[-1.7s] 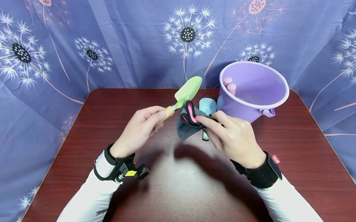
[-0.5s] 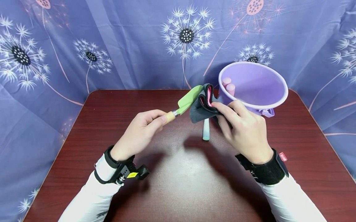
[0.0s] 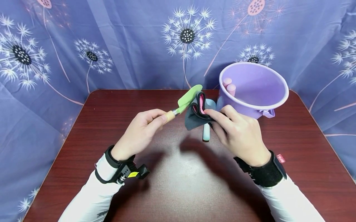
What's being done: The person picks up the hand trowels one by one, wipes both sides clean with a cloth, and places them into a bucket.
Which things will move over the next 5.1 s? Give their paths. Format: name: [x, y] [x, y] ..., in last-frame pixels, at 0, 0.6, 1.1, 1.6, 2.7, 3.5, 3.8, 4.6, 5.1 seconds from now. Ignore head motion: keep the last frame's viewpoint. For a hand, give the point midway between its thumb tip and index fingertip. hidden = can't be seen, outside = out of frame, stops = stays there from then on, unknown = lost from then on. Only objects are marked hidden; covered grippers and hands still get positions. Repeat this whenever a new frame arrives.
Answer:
green trowel with wooden handle: [184, 104] [184, 104] [185, 104] [190, 100] [186, 107] [185, 107] [184, 106] [182, 104] [181, 101]
folded gray and pink cloth: [198, 112] [189, 122] [187, 125] [190, 120] [210, 102] [204, 106] [197, 112] [192, 118] [193, 122]
right hand: [212, 115] [203, 124] [201, 127] [206, 122] [223, 105] [217, 110] [211, 115] [206, 120] [205, 123]

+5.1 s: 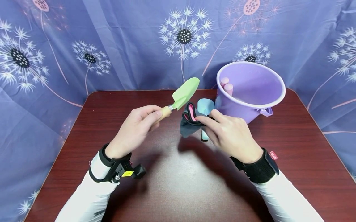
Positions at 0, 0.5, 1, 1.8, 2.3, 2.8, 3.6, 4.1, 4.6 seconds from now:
green trowel with wooden handle: [179, 101] [185, 86] [207, 69] [252, 71] [252, 82] [251, 92] hidden hidden hidden
folded gray and pink cloth: [191, 121] [193, 128] [195, 133] [195, 138] [193, 142] [191, 146] [191, 147] [194, 144] [203, 137]
left hand: [167, 115] [174, 101] [197, 82] [241, 74] [245, 80] [245, 88] [246, 90] [248, 91] [227, 74]
right hand: [203, 122] [204, 129] [206, 133] [206, 138] [205, 141] [203, 145] [203, 146] [205, 143] [213, 137]

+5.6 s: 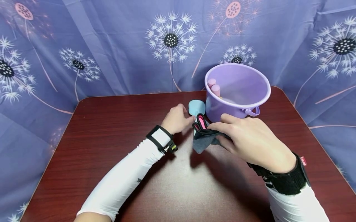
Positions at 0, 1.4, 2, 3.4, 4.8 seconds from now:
light blue trowel with white handle: [196, 116] [190, 118] [180, 110] [163, 115] [169, 119]
folded gray and pink cloth: [204, 133] [202, 134] [200, 129] [182, 118] [191, 106]
left hand: [192, 115] [190, 125] [180, 117] [159, 125] [161, 131]
right hand: [213, 134] [212, 135] [211, 129] [194, 119] [207, 107]

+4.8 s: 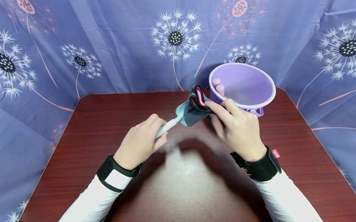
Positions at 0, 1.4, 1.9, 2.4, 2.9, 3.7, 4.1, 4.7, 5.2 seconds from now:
light blue trowel with white handle: [177, 120] [172, 123] [173, 120] [177, 119] [176, 116] [173, 112] [173, 113] [174, 115] [176, 117]
folded gray and pink cloth: [196, 106] [190, 112] [188, 118] [194, 112] [202, 102] [201, 102] [193, 108] [187, 114] [191, 113]
right hand: [213, 107] [199, 118] [200, 121] [205, 115] [215, 106] [213, 107] [203, 114] [197, 120] [202, 116]

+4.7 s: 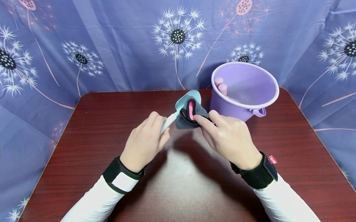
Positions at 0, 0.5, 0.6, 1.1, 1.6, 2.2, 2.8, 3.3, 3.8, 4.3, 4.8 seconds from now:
light blue trowel with white handle: [176, 115] [178, 116] [179, 116] [180, 117] [181, 119] [183, 122] [180, 122] [178, 123] [182, 120] [180, 117] [178, 115]
folded gray and pink cloth: [190, 114] [194, 113] [195, 111] [203, 105] [209, 99] [202, 102] [193, 109] [192, 113] [201, 106] [211, 100] [207, 101]
left hand: [166, 126] [168, 128] [168, 129] [169, 129] [171, 131] [174, 132] [172, 132] [172, 130] [172, 131] [169, 129] [168, 127]
right hand: [200, 119] [205, 115] [206, 114] [216, 108] [222, 104] [213, 108] [202, 118] [201, 121] [208, 112] [218, 106] [214, 108]

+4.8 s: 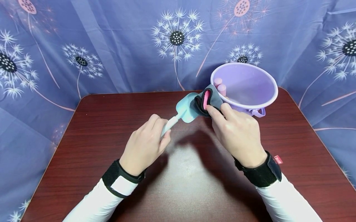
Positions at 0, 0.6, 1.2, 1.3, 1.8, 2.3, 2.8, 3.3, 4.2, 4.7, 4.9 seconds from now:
light blue trowel with white handle: [178, 117] [173, 114] [163, 108] [163, 108] [172, 115] [178, 120] [178, 119] [177, 117] stops
folded gray and pink cloth: [206, 102] [194, 112] [192, 115] [192, 114] [192, 110] [198, 106] [210, 97] [211, 96] [194, 109] [193, 112] [196, 109]
left hand: [168, 128] [164, 126] [159, 118] [160, 118] [165, 127] [171, 132] [170, 130] stops
right hand: [214, 109] [201, 121] [202, 121] [201, 120] [204, 117] [210, 110] [223, 104] [223, 103] [205, 117] [203, 119] [206, 116]

